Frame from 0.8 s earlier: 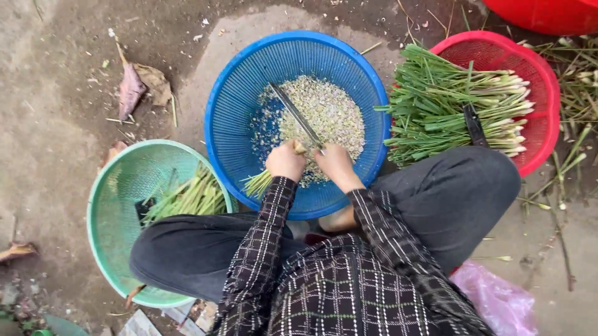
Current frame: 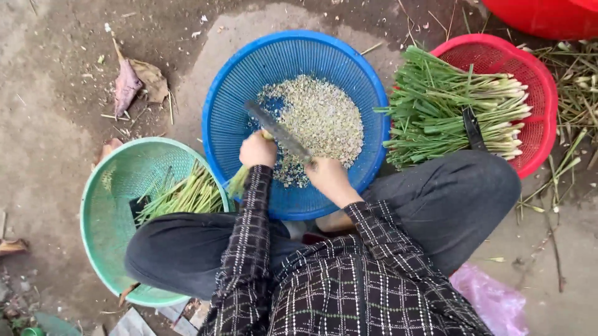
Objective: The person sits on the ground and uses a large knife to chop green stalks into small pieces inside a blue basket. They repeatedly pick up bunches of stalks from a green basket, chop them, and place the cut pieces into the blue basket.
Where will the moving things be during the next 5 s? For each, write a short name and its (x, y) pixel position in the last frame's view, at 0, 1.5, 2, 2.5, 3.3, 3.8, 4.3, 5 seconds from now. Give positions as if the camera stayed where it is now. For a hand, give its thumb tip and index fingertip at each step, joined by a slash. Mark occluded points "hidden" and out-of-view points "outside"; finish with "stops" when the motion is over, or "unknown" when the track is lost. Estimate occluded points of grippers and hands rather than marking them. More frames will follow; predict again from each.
large knife: (279, 132) (306, 100) (285, 110) (309, 97) (278, 136) (288, 122) (281, 130) (289, 126)
bunch of lemongrass stalks: (242, 175) (268, 182) (308, 152) (269, 182) (268, 142) (297, 155) (283, 145) (290, 150)
left hand: (267, 141)/(265, 139) (305, 161)/(300, 160) (314, 168)/(310, 150) (305, 155)/(302, 152) (273, 146)/(271, 144) (300, 158)/(299, 159) (286, 155)/(284, 150) (296, 152)/(295, 152)
right hand: (305, 166)/(311, 172) (297, 149)/(312, 152) (292, 158)/(303, 145) (307, 145)/(309, 142) (299, 164)/(308, 174) (306, 159)/(315, 166) (304, 164)/(311, 166) (311, 161)/(316, 163)

